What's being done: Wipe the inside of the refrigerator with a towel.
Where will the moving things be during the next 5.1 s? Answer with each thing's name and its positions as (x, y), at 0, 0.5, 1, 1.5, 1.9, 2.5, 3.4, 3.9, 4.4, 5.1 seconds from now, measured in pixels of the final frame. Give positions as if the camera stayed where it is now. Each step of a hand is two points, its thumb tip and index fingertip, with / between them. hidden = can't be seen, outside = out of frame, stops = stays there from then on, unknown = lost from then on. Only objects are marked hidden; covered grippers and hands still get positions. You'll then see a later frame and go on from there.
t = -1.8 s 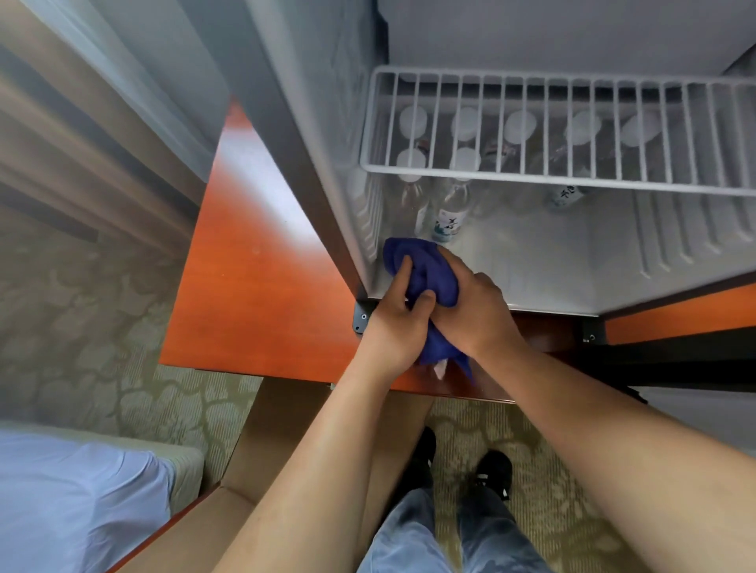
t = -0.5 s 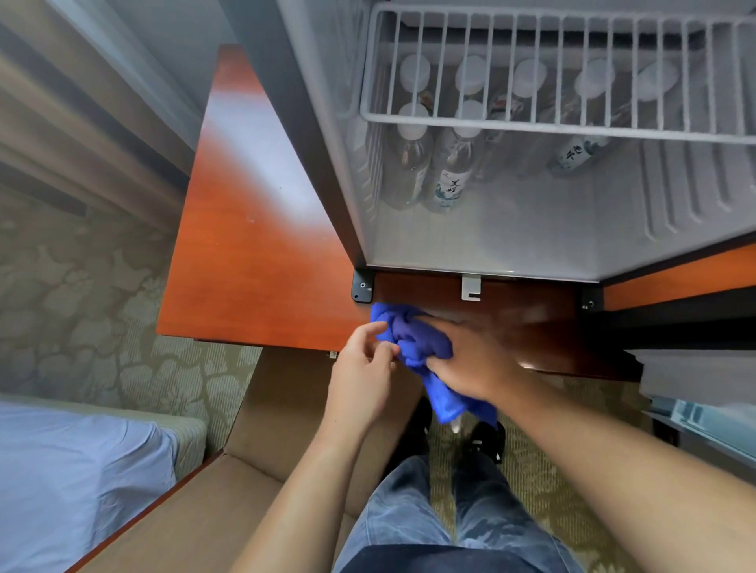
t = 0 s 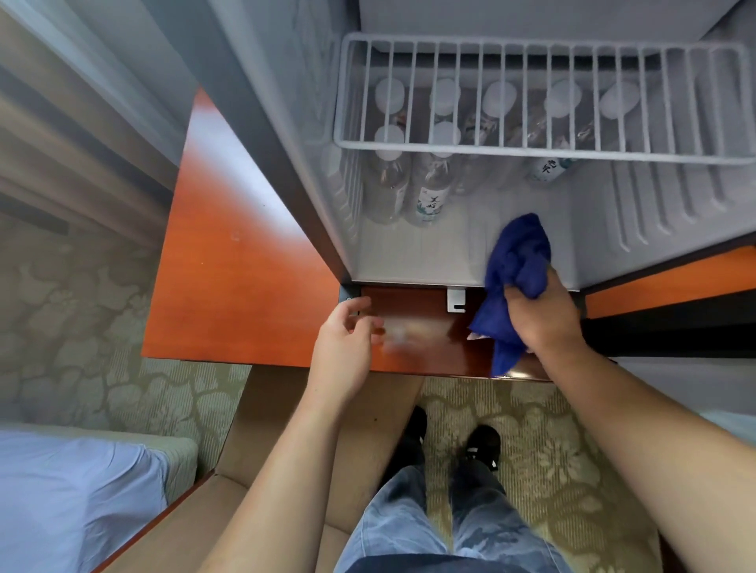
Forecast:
blue towel: (513, 284) (385, 280) (456, 308) (471, 298) (462, 308) (463, 307) (467, 295) (465, 295) (472, 296) (482, 287)
clear bottle with white cap: (387, 180) (387, 180) (387, 180) (463, 240) (441, 246) (409, 169) (442, 211) (442, 211) (443, 205) (441, 165)
clear bottle with white cap: (439, 118) (439, 118) (439, 118) (439, 118) (432, 188) (413, 167) (433, 183) (418, 172) (444, 136) (444, 136)
left hand: (363, 322)/(373, 301) (372, 287)/(367, 275) (450, 272)/(431, 218) (439, 246)/(463, 211) (415, 247)/(443, 212) (420, 184)/(374, 166) (428, 212)/(397, 234) (414, 210)/(374, 207) (463, 243)/(432, 264) (488, 144)/(465, 151)
right hand: (505, 288)/(524, 265) (376, 288)/(376, 271) (443, 304)/(443, 282) (481, 308)/(466, 264) (484, 321)/(463, 277) (485, 319)/(468, 273) (487, 304)/(474, 260) (491, 307)/(478, 261) (489, 304)/(477, 258) (499, 292)/(489, 248)

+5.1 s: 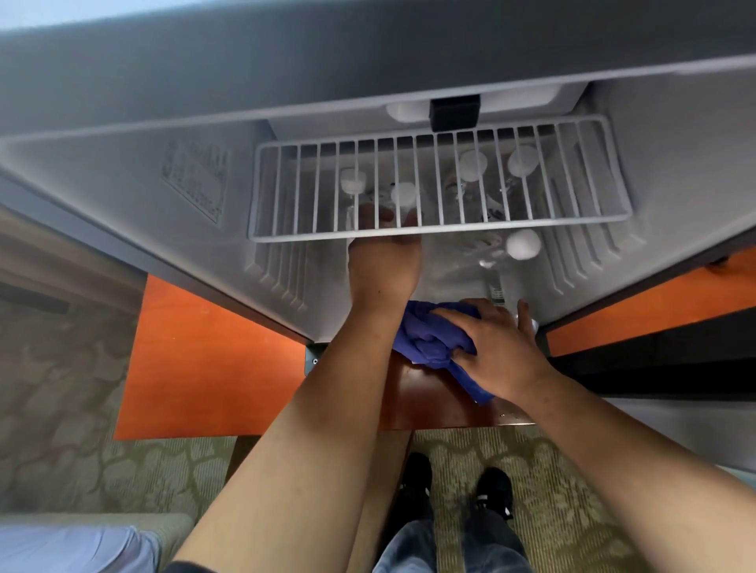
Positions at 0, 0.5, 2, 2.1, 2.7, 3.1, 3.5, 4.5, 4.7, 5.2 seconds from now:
blue towel: (435, 339) (435, 325) (433, 327) (433, 328) (445, 332) (437, 328) (434, 321) (433, 305) stops
clear bottle with white cap: (378, 230) (380, 255) (384, 251) (384, 251) (384, 251) (407, 276) (396, 269) (386, 236) (385, 231) (395, 245)
clear bottle with white cap: (357, 210) (357, 210) (362, 221) (361, 220) (369, 217) (339, 229) (326, 213) (330, 212) stops
clear bottle with white cap: (399, 209) (399, 209) (399, 209) (399, 209) (399, 209) (399, 209) (399, 209) (399, 209) (399, 209) (441, 236)
left hand: (412, 210)/(397, 216) (383, 249)/(387, 261) (354, 228)/(358, 228) (356, 223)/(356, 229) (360, 247)/(344, 215) (360, 254)/(323, 229) (349, 237)/(331, 231) (351, 234)/(334, 218) (352, 225)/(333, 211) (354, 237)/(339, 228)
right hand: (451, 342)/(437, 300) (453, 329)/(441, 285) (457, 332)/(441, 290) (458, 333)/(442, 291) (461, 336)/(444, 295) (456, 332)/(443, 289) (458, 325)/(445, 282) (455, 317)/(443, 272) (449, 312)/(441, 270) (458, 310)/(443, 264)

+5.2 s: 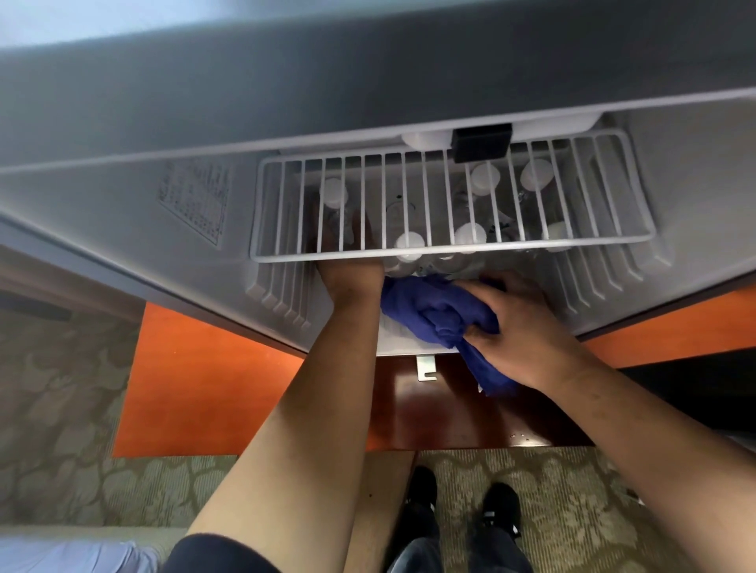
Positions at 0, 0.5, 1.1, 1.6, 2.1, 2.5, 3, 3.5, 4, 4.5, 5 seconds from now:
blue towel: (441, 317) (439, 310) (439, 313) (444, 316) (434, 317) (427, 313) (424, 311) (447, 354) (470, 397) (477, 395) (499, 451)
clear bottle with white cap: (402, 260) (399, 243) (381, 251) (381, 251) (377, 249) (381, 225) stops
clear bottle with white cap: (452, 254) (464, 253) (464, 253) (452, 246) (437, 236) (425, 219) stops
clear bottle with white cap: (529, 248) (529, 248) (529, 248) (529, 248) (529, 248) (529, 248) (529, 248) (529, 248) (511, 265) (459, 258) (472, 256)
left hand: (360, 251)/(344, 242) (352, 236)/(353, 239) (344, 239)/(328, 220) (389, 274)/(342, 262) (396, 267)/(381, 266) (396, 249)/(385, 256) (383, 255)/(374, 269) (455, 276)/(457, 250) (502, 294)/(473, 251) (473, 281)/(439, 250) (538, 354)/(530, 350)
right hand: (467, 328)/(452, 280) (466, 322)/(451, 274) (465, 322)/(452, 271) (461, 325)/(446, 274) (447, 317)/(425, 273) (438, 310)/(417, 272) (440, 310)/(419, 272) (460, 348)/(434, 305) (472, 392)/(448, 343) (493, 415)/(488, 360) (504, 455)/(500, 411)

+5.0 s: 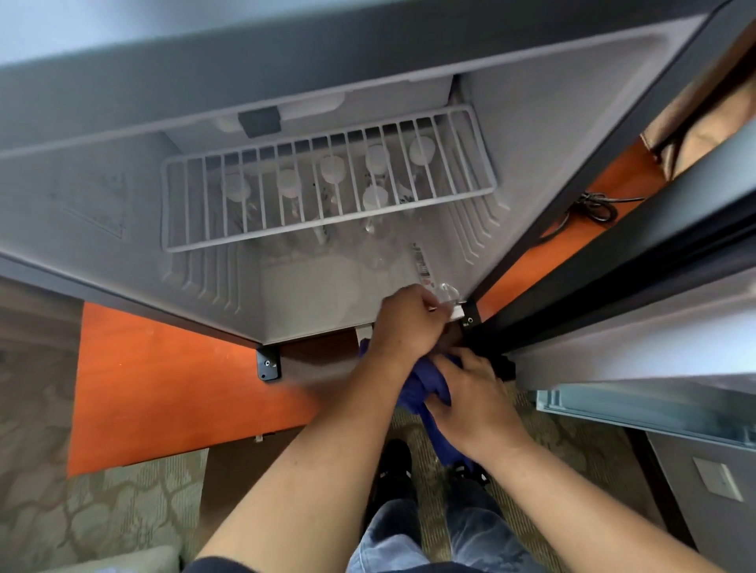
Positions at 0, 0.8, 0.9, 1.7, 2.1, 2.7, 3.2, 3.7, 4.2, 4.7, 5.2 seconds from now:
blue towel: (425, 392) (441, 390) (430, 367) (420, 335) (404, 314) (392, 321) (360, 315) (278, 328) (390, 325) (316, 343) (243, 320)
clear bottle with white cap: (432, 279) (435, 292) (425, 258) (428, 223) stops
left hand: (447, 305)/(442, 302) (454, 290)/(453, 261) (444, 256)/(440, 230) (434, 228)/(425, 225) (375, 261)/(360, 250) (347, 274)/(333, 270) (212, 338)/(187, 332) (218, 324)/(219, 331) (219, 323)/(219, 316) (234, 337)/(239, 334) (181, 329)/(201, 319)
right hand: (429, 394)/(424, 359) (439, 384)/(431, 344) (432, 365)/(422, 324) (407, 293)/(411, 288) (395, 302)/(397, 287) (401, 316)/(392, 302) (357, 307)/(362, 274) (269, 317)/(272, 294) (400, 317)/(401, 285) (325, 335)/(313, 316) (240, 300)/(228, 280)

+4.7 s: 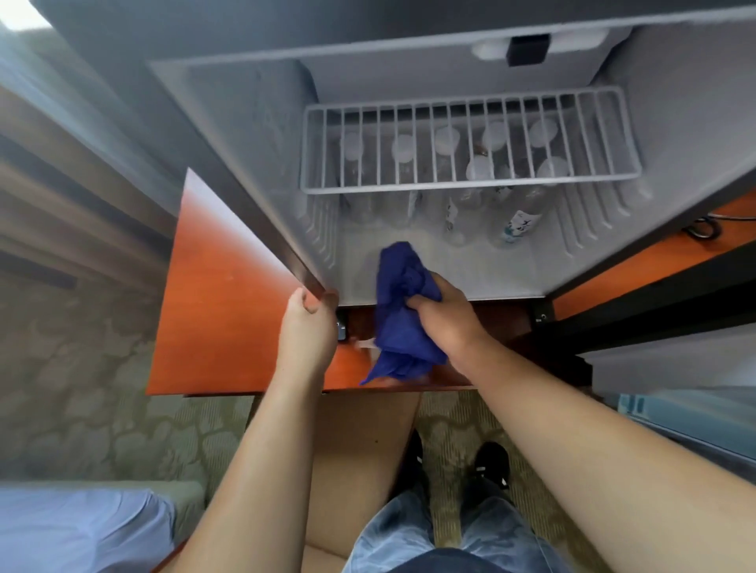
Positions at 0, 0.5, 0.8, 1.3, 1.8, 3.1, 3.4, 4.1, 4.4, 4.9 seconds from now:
blue towel: (402, 310) (346, 273) (328, 244) (341, 276) (342, 284) hidden (308, 171) (364, 99) (377, 53) (542, 12)
left hand: (331, 290)/(331, 289) (298, 270)/(317, 264) (296, 276)/(314, 275) (297, 282)/(311, 237) (244, 230)/(249, 193) (226, 223)/(236, 165) (231, 225)/(205, 170) (385, 139)/(326, 72) (380, 100)/(313, 33) (552, 34)/outside
right hand: (411, 303)/(403, 283) (347, 254)/(338, 234) (324, 214)/(317, 201) (339, 254)/(330, 239) (337, 241)/(327, 228) unknown

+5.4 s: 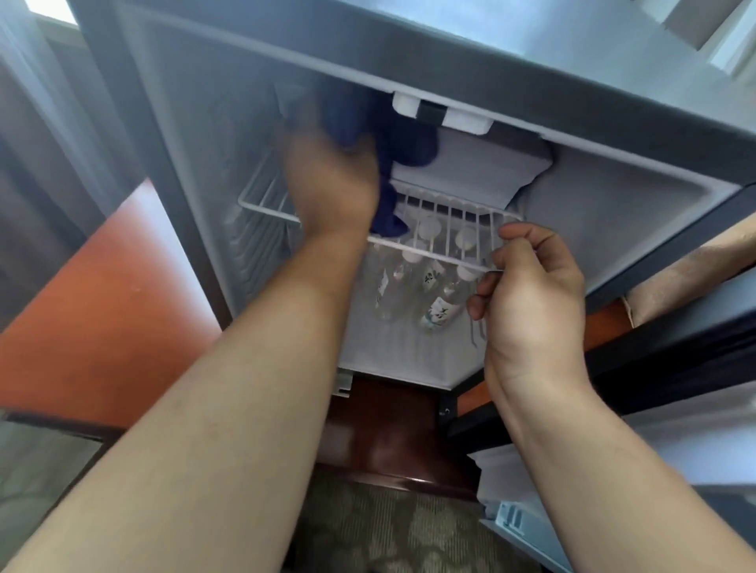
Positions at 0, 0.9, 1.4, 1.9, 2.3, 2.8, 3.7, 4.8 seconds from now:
blue towel: (376, 139) (543, 245) (566, 241) (584, 245) (557, 271) (540, 257) (335, 209) (413, 254)
left hand: (355, 137)/(346, 121) (555, 205)/(551, 190) (576, 173)/(571, 170) (586, 238)/(581, 194) (547, 303)/(540, 246) (534, 249)/(528, 199) (323, 159)/(318, 178) (391, 231)/(395, 237)
right hand: (505, 252)/(496, 234) (565, 316)/(558, 314) (591, 317)/(584, 310) (616, 331)/(614, 321) (532, 344)/(509, 356) (530, 337)/(495, 356) (473, 330)/(465, 333) (490, 320)/(483, 315)

